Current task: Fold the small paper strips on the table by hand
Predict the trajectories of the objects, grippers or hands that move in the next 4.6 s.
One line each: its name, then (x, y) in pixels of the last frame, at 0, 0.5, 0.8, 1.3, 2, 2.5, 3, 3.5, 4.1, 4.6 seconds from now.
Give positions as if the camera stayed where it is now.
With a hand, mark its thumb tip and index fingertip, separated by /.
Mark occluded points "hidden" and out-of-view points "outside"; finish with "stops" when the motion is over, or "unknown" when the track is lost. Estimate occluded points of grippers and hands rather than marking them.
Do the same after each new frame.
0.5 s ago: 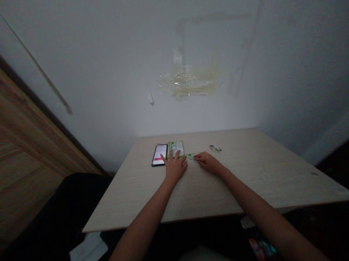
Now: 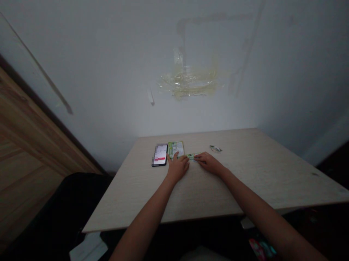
left hand: (189, 163)/(190, 160) (191, 165)/(191, 160) (193, 167)/(193, 162) (194, 169)/(195, 163) (192, 168)/(195, 161) (188, 165)/(190, 158) (188, 165)/(190, 157) (188, 164)/(190, 158) (189, 164)/(190, 159) (191, 167)/(192, 160)

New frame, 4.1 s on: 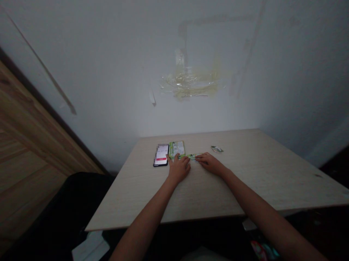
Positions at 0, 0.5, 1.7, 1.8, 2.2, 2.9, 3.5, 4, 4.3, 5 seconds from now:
left hand: (190, 164)/(192, 159) (192, 167)/(193, 161) (195, 168)/(197, 163) (194, 167)/(197, 162) (190, 163)/(192, 159) (190, 162)/(191, 159) (191, 164)/(192, 159) (194, 168)/(195, 162) stops

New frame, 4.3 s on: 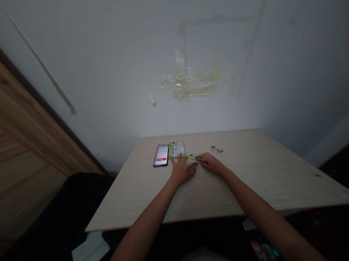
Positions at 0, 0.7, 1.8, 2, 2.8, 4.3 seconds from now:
left hand: (196, 169)/(197, 163) (196, 168)/(197, 162) (191, 163)/(192, 159) (192, 164)/(192, 159) (195, 165)/(196, 160) (197, 165)/(195, 159)

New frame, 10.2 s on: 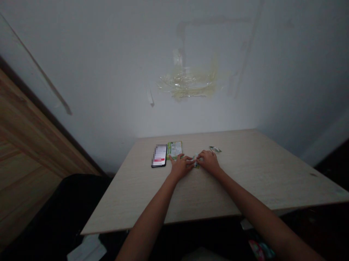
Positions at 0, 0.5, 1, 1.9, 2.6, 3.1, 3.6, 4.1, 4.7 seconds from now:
right hand: (196, 159)/(198, 159) (196, 162)/(198, 159) (195, 166)/(198, 159) (195, 166)/(197, 158) (198, 160)/(197, 159) (198, 157)/(197, 155) (198, 157)/(197, 154) (197, 159)/(198, 158) (198, 156)/(197, 155)

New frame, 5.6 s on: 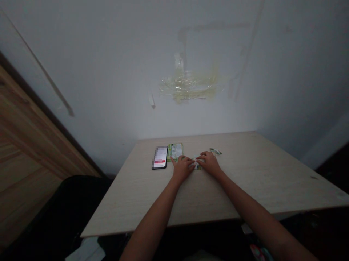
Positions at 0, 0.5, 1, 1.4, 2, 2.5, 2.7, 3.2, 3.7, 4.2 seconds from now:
right hand: (197, 160)/(197, 159) (197, 161)/(197, 159) (197, 165)/(197, 159) (197, 168)/(197, 159) (199, 165)/(198, 164) (199, 161)/(197, 160) (198, 160)/(197, 158) (198, 157)/(195, 155) (198, 161)/(196, 158) (197, 164)/(196, 158)

